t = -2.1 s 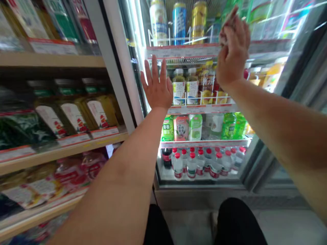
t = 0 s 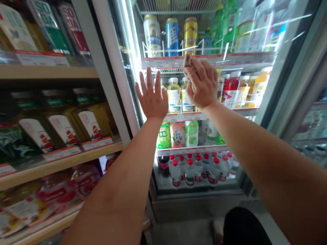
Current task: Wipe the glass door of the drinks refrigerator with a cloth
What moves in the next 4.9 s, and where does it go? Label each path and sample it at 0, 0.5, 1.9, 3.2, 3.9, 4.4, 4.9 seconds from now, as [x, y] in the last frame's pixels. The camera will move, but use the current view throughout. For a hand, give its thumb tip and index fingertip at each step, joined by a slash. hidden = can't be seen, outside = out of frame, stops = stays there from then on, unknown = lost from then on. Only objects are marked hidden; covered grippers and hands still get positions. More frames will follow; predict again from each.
crumpled beige cloth: [189, 65] [204, 65] [204, 71] [193, 85] [191, 93] [196, 87] [189, 85]
right hand: [187, 83]/[183, 66] [203, 74]/[200, 66] [200, 75]/[201, 60] [191, 89]/[185, 75] [186, 94]/[180, 88] [194, 86]/[189, 77] [218, 75]/[216, 58]

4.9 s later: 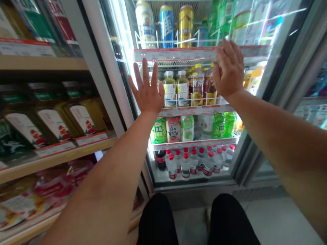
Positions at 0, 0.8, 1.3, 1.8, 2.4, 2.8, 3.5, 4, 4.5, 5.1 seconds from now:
crumpled beige cloth: [183, 79] [170, 76] [174, 80] [185, 80] [176, 88] [172, 81] [185, 97] [183, 85] [179, 77] [186, 88]
left hand: [160, 84]/[156, 63] [171, 96]/[177, 82] [177, 92]/[178, 82] [184, 94]/[197, 80] [173, 97]/[187, 87] [171, 94]/[183, 82] [180, 102]/[191, 98] [179, 95]/[191, 90] [178, 92]/[190, 86] [184, 96]/[197, 87]
right hand: [212, 69]/[211, 52] [183, 74]/[182, 40] [210, 86]/[209, 68] [210, 87]/[208, 69] [210, 87]/[209, 69] [210, 87]/[209, 69] [210, 87]/[208, 69] [210, 87]/[209, 69] [208, 89]/[204, 72] [209, 89]/[209, 70]

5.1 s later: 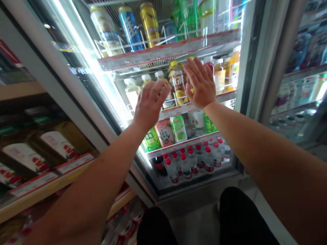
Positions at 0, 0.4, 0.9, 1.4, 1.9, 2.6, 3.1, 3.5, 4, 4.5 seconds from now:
crumpled beige cloth: [161, 91] [151, 81] [160, 93] [168, 105] [171, 106] [156, 77] [159, 82] [158, 76] [159, 79] [164, 87]
left hand: [161, 99]/[172, 87] [155, 93]/[165, 80] [164, 105]/[174, 91] [166, 110]/[179, 101] [166, 111]/[180, 103] [157, 94]/[169, 80] [159, 99]/[173, 86] [156, 91]/[168, 79] [158, 96]/[171, 82] [162, 102]/[175, 90]

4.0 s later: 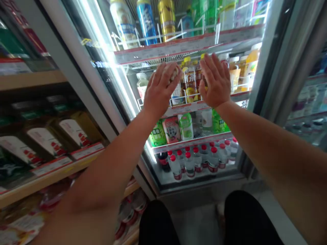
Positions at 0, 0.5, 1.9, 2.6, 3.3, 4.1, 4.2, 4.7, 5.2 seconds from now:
crumpled beige cloth: [174, 73] [178, 82] [185, 87] [185, 79] [198, 69] [203, 48] [197, 60] [186, 68] [178, 68]
left hand: [171, 91]/[185, 78] [174, 97]/[189, 85] [182, 99]/[196, 89] [181, 93]/[197, 81] [182, 82]/[195, 64] [161, 87]/[159, 64] stops
right hand: [201, 82]/[198, 61] [201, 82]/[197, 60] [201, 82]/[197, 60] [201, 82]/[198, 60] [199, 75]/[193, 56] [195, 56]/[189, 54] [195, 70]/[190, 60] [185, 73]/[179, 70] [182, 69]/[174, 52]

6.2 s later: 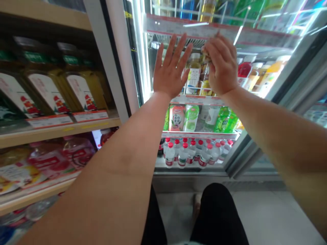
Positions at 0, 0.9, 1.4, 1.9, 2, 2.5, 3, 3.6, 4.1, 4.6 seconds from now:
crumpled beige cloth: [206, 53] [225, 57] [250, 54] [284, 56] [278, 67] [252, 60] [229, 62] [209, 68] [235, 62] [260, 57]
right hand: [208, 54]/[201, 42] [220, 71]/[214, 57] [247, 62]/[247, 44] [276, 70]/[291, 44] [280, 76]/[294, 56] [254, 65]/[262, 41] [231, 66]/[228, 47] [205, 84]/[194, 77] [235, 70]/[228, 58] [256, 65]/[263, 44]

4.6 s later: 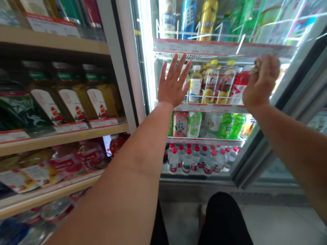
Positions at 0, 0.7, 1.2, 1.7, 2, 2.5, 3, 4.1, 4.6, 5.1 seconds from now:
crumpled beige cloth: [257, 67] [207, 86] [209, 76] [213, 73] [206, 81] [213, 60] [219, 76] [221, 74] [226, 74] [191, 74]
right hand: [254, 75]/[259, 56] [206, 89]/[199, 78] [209, 88]/[202, 78] [214, 80]/[208, 67] [205, 90]/[196, 82] [212, 68]/[208, 52] [218, 84]/[212, 71] [221, 79]/[216, 65] [226, 81]/[226, 63] [195, 82]/[187, 65]

